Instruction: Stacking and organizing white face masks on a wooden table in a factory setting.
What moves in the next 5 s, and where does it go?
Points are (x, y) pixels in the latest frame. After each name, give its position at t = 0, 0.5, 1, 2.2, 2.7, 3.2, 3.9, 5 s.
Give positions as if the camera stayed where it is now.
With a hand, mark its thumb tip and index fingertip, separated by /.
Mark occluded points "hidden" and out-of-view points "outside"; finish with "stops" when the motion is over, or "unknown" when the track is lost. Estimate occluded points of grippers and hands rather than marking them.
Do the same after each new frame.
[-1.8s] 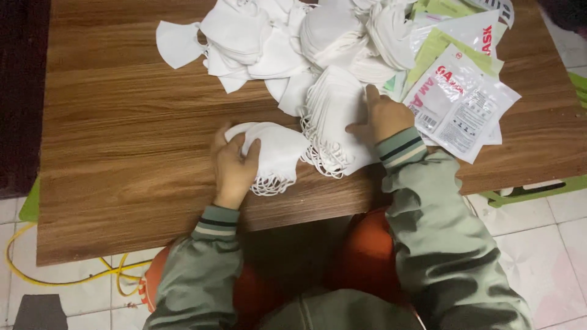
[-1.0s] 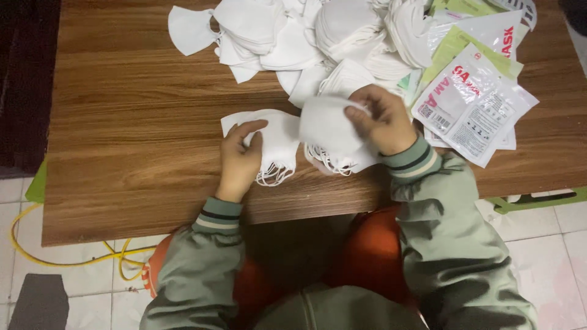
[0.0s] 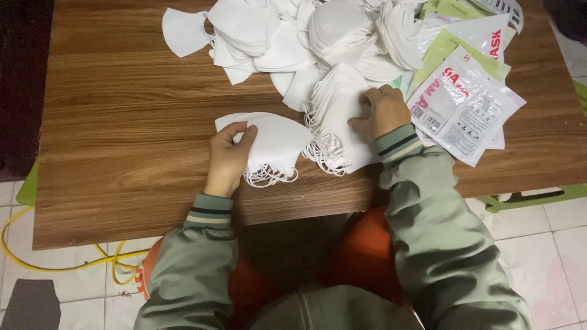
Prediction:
small bunch of white face masks: (272, 145) (271, 142) (285, 154) (265, 141) (263, 141) (246, 125) (250, 125) (269, 145)
white folded face mask: (347, 117) (329, 139) (296, 154) (267, 138) (265, 138) (246, 121) (250, 122) hidden
white folded face mask: hidden hidden hidden (346, 119) (346, 119) (347, 118) (341, 118) (299, 156)
left hand: (252, 127)/(253, 127) (251, 127)/(253, 123) (270, 134)/(276, 128) (236, 125)/(240, 119) (237, 126)/(240, 121) (209, 110)/(212, 107) (219, 108)/(224, 102) (259, 128)/(266, 120)
right hand: (355, 123)/(364, 103) (330, 133)/(336, 102) (305, 149)/(306, 132) (352, 118)/(359, 102) (352, 118)/(366, 98) (358, 99)/(360, 90) (345, 114)/(351, 95) (299, 127)/(297, 117)

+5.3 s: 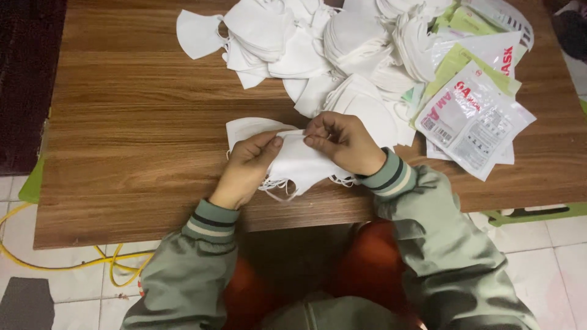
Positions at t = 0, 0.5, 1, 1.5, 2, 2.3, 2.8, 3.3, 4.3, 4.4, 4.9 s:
small bunch of white face masks: (295, 160) (294, 158) (283, 150) (279, 148) (280, 148) (277, 146) (296, 158) (284, 151) stops
white folded face mask: (302, 162) (296, 156) (286, 148) (282, 145) (282, 145) (279, 144) hidden hidden hidden hidden hidden
white folded face mask: hidden hidden (362, 131) (363, 131) (362, 131) (347, 134) (304, 158) (287, 149) stops
left hand: (280, 135)/(290, 129) (287, 144)/(290, 130) (265, 139)/(276, 132) (271, 137)/(276, 129) (270, 136)/(275, 128) (267, 132)/(273, 126) (279, 140)/(283, 138) (266, 129)/(270, 128) (263, 129)/(266, 128) stops
right hand: (306, 140)/(305, 132) (300, 148)/(307, 111) (367, 114)/(379, 96) (397, 111)/(392, 101) (385, 124)/(392, 97) (362, 114)/(363, 104) (320, 140)/(317, 127) (356, 119)/(364, 92) (372, 100)/(367, 98) (372, 102)/(370, 94) (365, 117)/(375, 107)

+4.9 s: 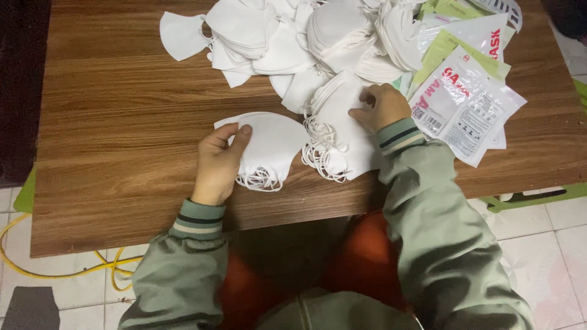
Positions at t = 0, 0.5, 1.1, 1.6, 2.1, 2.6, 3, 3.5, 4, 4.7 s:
small bunch of white face masks: (269, 147) (266, 146) (284, 156) (285, 157) (273, 148) (272, 146) (270, 146) (272, 147) (263, 149) (263, 148)
thick stack of white face masks: (338, 126) (338, 126) (338, 126) (338, 126) (338, 126) (339, 128) (340, 136) stops
white folded face mask: (346, 121) (349, 106) (293, 156) (291, 157) (276, 145) (275, 144) (272, 143) (274, 144) (266, 146) (261, 144)
white folded face mask: hidden hidden hidden hidden hidden hidden (348, 131) (350, 133) (349, 132) (308, 137)
left hand: (248, 128)/(250, 127) (247, 127)/(252, 127) (266, 133)/(273, 135) (272, 140)/(274, 137) (252, 126)/(257, 126) (251, 126)/(255, 125) (249, 127)/(253, 125) (252, 128)/(256, 128) (248, 130)/(251, 129) (248, 128)/(256, 123)
right hand: (353, 110)/(363, 99) (359, 98)/(370, 75) (299, 146)/(298, 136) (294, 148)/(294, 137) (353, 110)/(366, 89) (346, 110)/(372, 75) (345, 114)/(351, 93) (355, 126)/(373, 110) (358, 128)/(379, 110) (322, 119)/(323, 113)

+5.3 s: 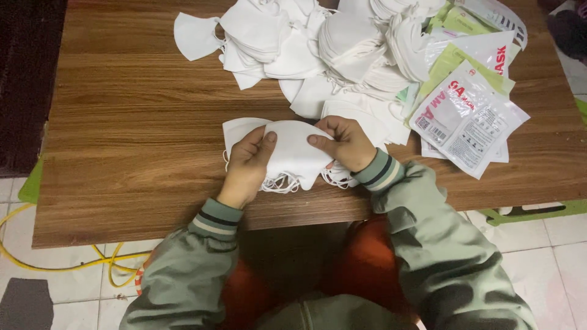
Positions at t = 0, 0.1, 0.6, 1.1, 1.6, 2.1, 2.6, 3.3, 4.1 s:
small bunch of white face masks: (292, 154) (291, 153) (291, 157) (271, 138) (264, 137) stops
white folded face mask: (296, 152) (295, 152) (294, 155) (273, 133) (265, 132) stops
left hand: (275, 132)/(282, 125) (273, 133)/(281, 125) (282, 145)/(290, 137) (253, 129)/(258, 119) (245, 128)/(251, 118) (249, 130)/(252, 117) stops
right hand: (309, 138)/(311, 133) (304, 141)/(309, 128) (312, 141)/(312, 134) (351, 134)/(364, 109) (368, 125)/(368, 119) (360, 123)/(357, 113) (359, 126)/(358, 108) (357, 130)/(360, 112) (358, 127)/(361, 112)

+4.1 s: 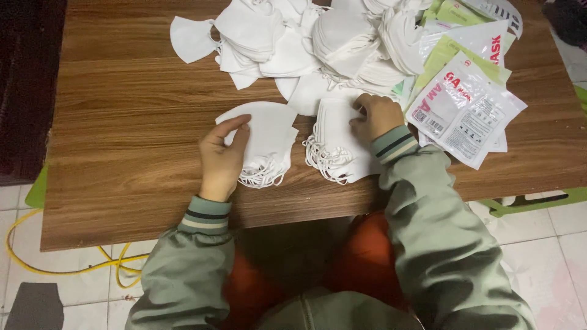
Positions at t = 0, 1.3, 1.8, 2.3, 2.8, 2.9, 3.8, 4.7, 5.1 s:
small bunch of white face masks: (260, 136) (266, 140) (265, 140) (286, 155) (291, 158) (286, 156) (262, 137) stops
white folded face mask: (348, 134) (268, 136) (268, 135) hidden hidden hidden hidden hidden hidden
white folded face mask: hidden (345, 134) (344, 128) (302, 155) (300, 158) (291, 153) (264, 132) stops
left hand: (247, 126)/(248, 116) (246, 122)/(250, 121) (245, 119)/(251, 120) (274, 134)/(282, 136) (284, 141)/(289, 137) (280, 140)/(286, 138) (236, 119)/(243, 118) (241, 120)/(250, 120) (242, 121)/(249, 121)
right hand: (354, 123)/(357, 108) (349, 128)/(354, 109) (348, 116)/(354, 104) (309, 148)/(314, 128) (302, 154)/(305, 130) (303, 152)/(304, 127) (361, 113)/(362, 102) (356, 119)/(364, 102) (355, 122)/(365, 101)

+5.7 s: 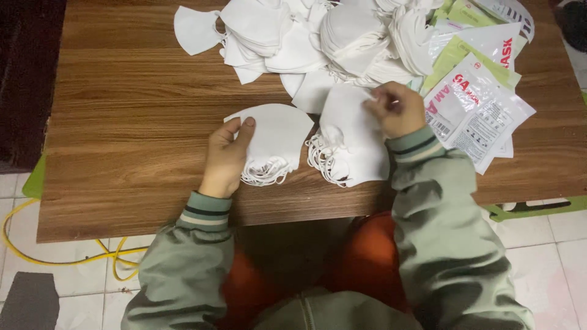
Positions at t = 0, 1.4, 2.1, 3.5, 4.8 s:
small bunch of white face masks: (274, 139) (286, 146) (274, 142) (143, 90) (236, 119)
stack of white face masks: (260, 147) (260, 147) (260, 147) (244, 152) (313, 116)
white folded face mask: (350, 119) (291, 144) (276, 138) hidden hidden
white folded face mask: hidden (355, 133) (324, 129) (143, 85) (239, 116)
left hand: (250, 120)/(256, 121) (267, 126)/(271, 123) (262, 124)/(267, 119) (118, 112)/(101, 98) (219, 115)/(215, 103)
right hand: (363, 103)/(372, 95) (356, 120)/(374, 99) (335, 113)/(338, 106) (248, 163)/(251, 117) (319, 115)/(320, 88)

